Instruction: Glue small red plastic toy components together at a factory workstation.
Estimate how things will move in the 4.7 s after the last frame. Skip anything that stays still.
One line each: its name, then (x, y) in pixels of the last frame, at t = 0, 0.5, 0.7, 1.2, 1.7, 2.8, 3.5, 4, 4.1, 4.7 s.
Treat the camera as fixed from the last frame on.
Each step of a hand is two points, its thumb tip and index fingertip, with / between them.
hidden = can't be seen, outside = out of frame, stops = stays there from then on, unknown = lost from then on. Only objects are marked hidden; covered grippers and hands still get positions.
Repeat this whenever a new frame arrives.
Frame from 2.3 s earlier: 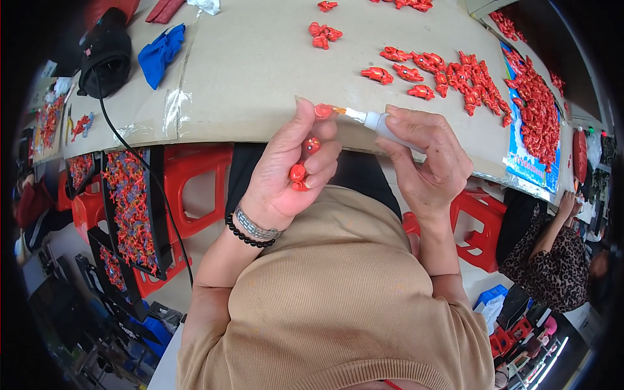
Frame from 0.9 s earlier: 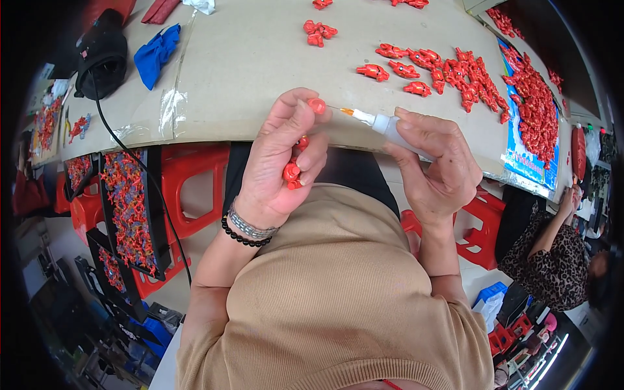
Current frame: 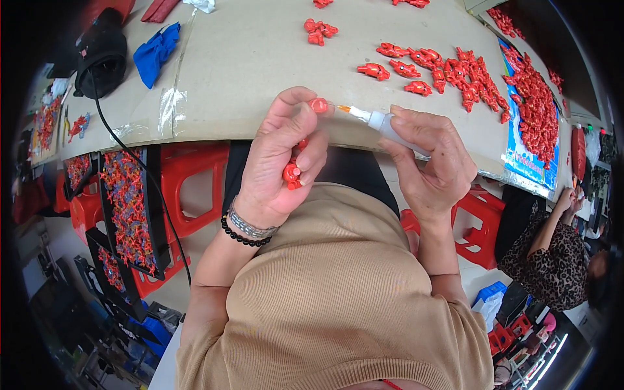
white glue bottle with orange needle tip: (388, 124) (386, 127) (387, 127) (385, 128) (383, 127) (377, 128) (376, 128) (381, 128) (383, 127) (378, 132)
red tapered toy part: (318, 105) (315, 104) (315, 103) (313, 103) (308, 110) (316, 115) (313, 114) (310, 112) (309, 112) (305, 107)
handful of red toy parts: (293, 170) (292, 170) (291, 169) (292, 168) (300, 170) (308, 173) (306, 173) stops
left hand: (304, 108)/(312, 97) (304, 106)/(307, 95) (303, 107)/(305, 93) (285, 98)/(314, 100) (275, 93)/(317, 119) (284, 97)/(323, 118) (280, 96)/(320, 119) (276, 93)/(318, 115) (275, 95)/(317, 115) (274, 96)/(316, 109)
right hand: (390, 134)/(399, 122) (388, 136)/(395, 125) (385, 139)/(397, 125) (379, 141)/(397, 124) (378, 142)/(394, 124) (372, 142)/(388, 124) (369, 141)/(388, 124) (376, 141)/(393, 124) (377, 139)/(395, 124) (371, 144)/(390, 129)

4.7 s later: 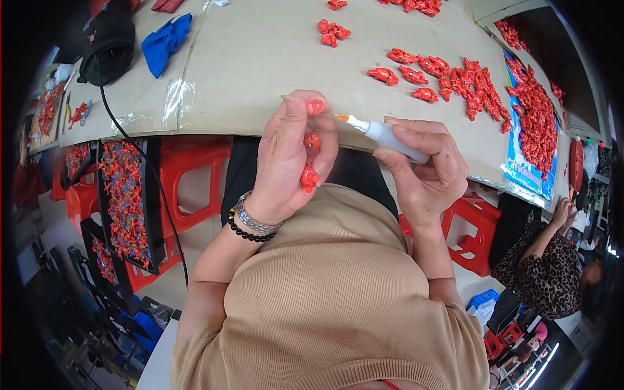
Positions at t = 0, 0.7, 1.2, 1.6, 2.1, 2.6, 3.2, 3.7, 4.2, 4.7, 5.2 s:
white glue bottle with orange needle tip: (385, 136) (378, 135) (426, 94) (358, 32) (377, 57) (402, 113) (386, 147) (383, 156) (393, 118) (389, 128) (433, 110)
red tapered toy part: (315, 106) (313, 104) (314, 104) (301, 111) (297, 103) (306, 109) (316, 117) (321, 125) (331, 113) (331, 120) (367, 91)
red molded toy body part: (329, 40) (329, 40) (329, 40) (329, 40) (342, 55) (343, 102) (333, 117) (332, 128) (344, 111) (343, 119) (384, 88)
handful of red toy parts: (310, 171) (309, 171) (300, 167) (280, 171) (274, 170) (299, 184) (305, 188) (304, 186) (308, 183) (318, 181) (316, 179)
left hand: (286, 94)/(326, 109) (286, 95)/(324, 105) (285, 95)/(318, 103) (276, 99)/(299, 103) (273, 99)/(296, 98) (298, 111)/(303, 99) (309, 119)/(311, 111) (317, 128)/(313, 125) (326, 121)/(327, 117) (331, 125)/(328, 122) (334, 114)/(335, 100)
right hand: (378, 147)/(397, 133) (370, 146)/(390, 130) (403, 108)/(418, 74) (341, 44)/(345, 29) (346, 59)/(350, 49) (349, 108)/(358, 94) (340, 124)/(347, 113) (333, 139)/(345, 130) (341, 120)/(352, 103) (336, 122)/(348, 112) (384, 94)/(395, 89)

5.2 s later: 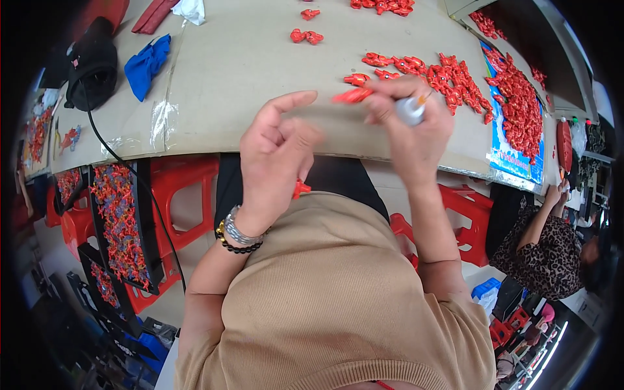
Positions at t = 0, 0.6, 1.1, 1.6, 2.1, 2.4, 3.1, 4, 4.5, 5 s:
white glue bottle with orange needle tip: (410, 109) (438, 90) (408, 115) (391, 118) (371, 125) (362, 126) stops
red tapered toy part: hidden (299, 131) (306, 126) (294, 119) stops
handful of red toy parts: (301, 188) (277, 162) (279, 170) (278, 170) (279, 165) (284, 166) (287, 167) (283, 170) (280, 191) (280, 191)
left hand: (314, 123)/(313, 110) (286, 124)/(303, 109) (299, 126)/(323, 102) (284, 119)/(306, 107) (277, 116)/(303, 110) (269, 111)/(305, 115) (273, 113)/(307, 122) (277, 116)/(304, 114) (286, 122)/(298, 109) (289, 123)/(293, 109)
right hand: (361, 99)/(372, 93) (415, 82)/(428, 70) (388, 116)/(398, 82) (377, 128)/(398, 101) (370, 139)/(382, 119) (369, 132)/(371, 119) (362, 134)/(367, 120) (366, 134)/(369, 119) (369, 132)/(373, 122) unknown

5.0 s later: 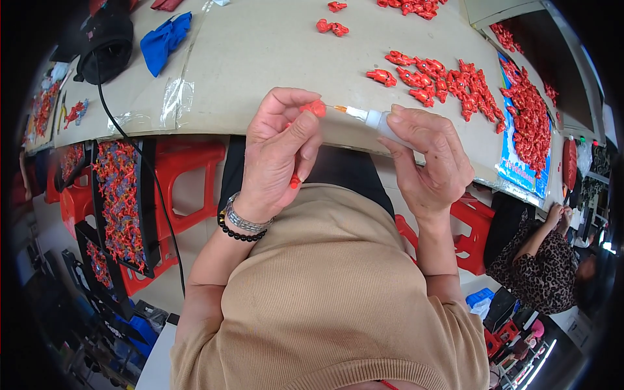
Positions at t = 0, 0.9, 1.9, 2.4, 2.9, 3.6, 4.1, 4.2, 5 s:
white glue bottle with orange needle tip: (384, 124) (382, 126) (390, 124) (379, 128) (382, 128) (378, 129) (378, 130) (373, 132) (409, 91)
red tapered toy part: (314, 108) (308, 108) (312, 105) (306, 107) (308, 107) (301, 120) (303, 122) stops
handful of red toy parts: (294, 179) (293, 179) (298, 153) (299, 156) (300, 156) (299, 166) stops
left hand: (310, 110)/(315, 98) (308, 111)/(305, 98) (291, 100)/(321, 101) (283, 99)/(320, 107) (283, 98)/(319, 107) (283, 91)/(296, 136) (288, 92)/(294, 140) (290, 92)/(294, 140) (294, 93)/(295, 141)

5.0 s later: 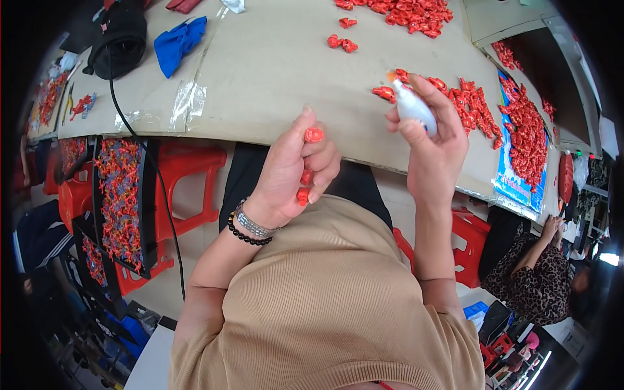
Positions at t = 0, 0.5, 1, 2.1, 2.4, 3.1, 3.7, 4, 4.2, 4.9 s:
white glue bottle with orange needle tip: (412, 108) (376, 34) (395, 75) (388, 141) (386, 143) (389, 147) (390, 127) (432, 73) (413, 29) (398, 30)
red tapered toy part: (314, 135) (316, 131) (320, 118) (340, 141) (341, 139) (340, 134) (343, 113) hidden hidden hidden
red molded toy body part: (349, 46) (348, 45) (368, 78) (351, 139) (352, 139) (350, 137) (353, 116) hidden hidden hidden
handful of red toy parts: (306, 178) (307, 175) (308, 169) (308, 196) (308, 193) (303, 195) (330, 128) (341, 100) (347, 95) (265, 85)
left hand: (303, 105)/(302, 151) (301, 108)/(309, 150) (296, 107)/(326, 130) (331, 123)/(331, 148) (334, 122)/(333, 143) (334, 129)/(333, 139) (337, 108)/(332, 121) (338, 92)/(323, 96) (344, 88)/(321, 89) (262, 40)/(271, 51)
right hand: (398, 117)/(410, 86) (355, 48)/(364, 30) (359, 88)/(365, 69) (343, 154)/(356, 136) (341, 152)/(359, 136) (344, 146)/(358, 132) (357, 126)/(367, 111) (401, 74)/(402, 62) (400, 41)/(400, 31) (385, 51)/(381, 22)

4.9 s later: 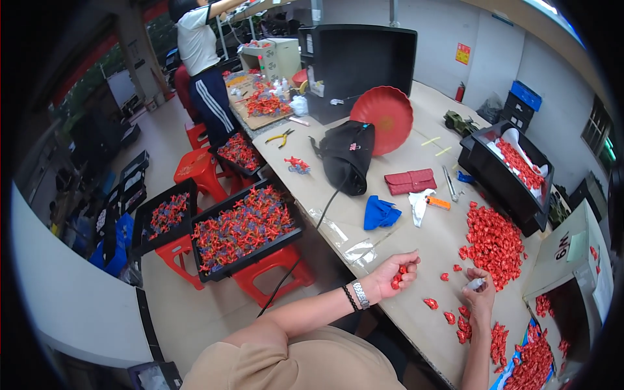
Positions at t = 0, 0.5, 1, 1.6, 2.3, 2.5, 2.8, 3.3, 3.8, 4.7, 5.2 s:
handful of red toy parts: (400, 276) (414, 273) hidden hidden (443, 258) (443, 258) (443, 258) hidden hidden hidden hidden
left hand: (417, 254)/(416, 262) (421, 262)/(422, 260) (422, 264)/(419, 269) (432, 262)/(429, 259) (434, 238)/(423, 237) (379, 190)/(372, 189) (323, 168)/(323, 167) (350, 162)/(345, 152) (347, 164)/(338, 168) (355, 161)/(343, 159) (341, 156)/(337, 157)
right hand: (464, 292)/(473, 273) (466, 292)/(472, 275) (489, 307)/(501, 283) (487, 330)/(494, 323) (488, 339)/(492, 333) (480, 334)/(483, 328) (455, 308)/(454, 304) (365, 149)/(374, 151) (354, 142)/(364, 157) (364, 143)/(364, 153) (363, 146)/(363, 155)

